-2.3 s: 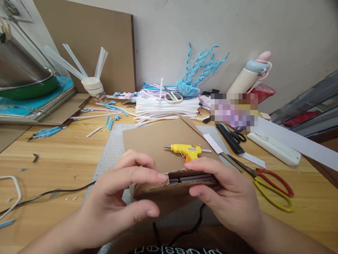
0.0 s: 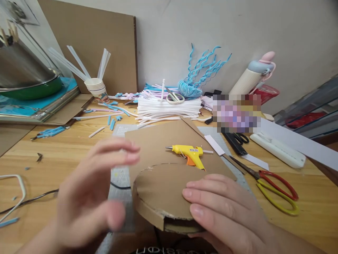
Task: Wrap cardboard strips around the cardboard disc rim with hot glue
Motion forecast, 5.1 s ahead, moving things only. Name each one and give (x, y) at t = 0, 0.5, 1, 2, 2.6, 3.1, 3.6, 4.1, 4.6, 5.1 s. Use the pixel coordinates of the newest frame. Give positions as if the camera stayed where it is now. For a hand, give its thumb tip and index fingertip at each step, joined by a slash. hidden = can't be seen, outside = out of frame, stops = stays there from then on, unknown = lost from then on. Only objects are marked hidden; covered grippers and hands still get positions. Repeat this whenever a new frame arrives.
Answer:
round cardboard disc with rim strip: (173, 194) (175, 197) (176, 195) (175, 196) (173, 206) (170, 198) stops
left hand: (127, 198)/(136, 154) (145, 186)/(166, 183) (146, 184)/(169, 181) (144, 187)/(163, 186) (163, 210)/(161, 192) (161, 198)/(168, 196) (160, 200)/(165, 196) (163, 202)/(166, 196) (161, 199)/(166, 196) (161, 199)/(165, 197)
right hand: (197, 219)/(187, 215) (193, 194)/(190, 187) (190, 191)/(189, 181) (190, 191)/(189, 181) (180, 212)/(180, 194) (163, 202)/(163, 189) (167, 197)/(162, 193) (175, 197)/(162, 196) stops

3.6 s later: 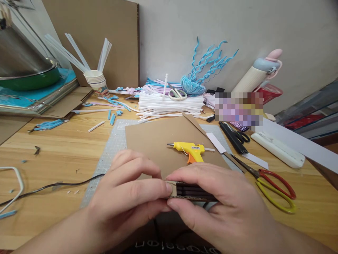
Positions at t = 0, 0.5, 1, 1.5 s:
right hand: (171, 193)/(166, 189) (179, 193)/(166, 192) stops

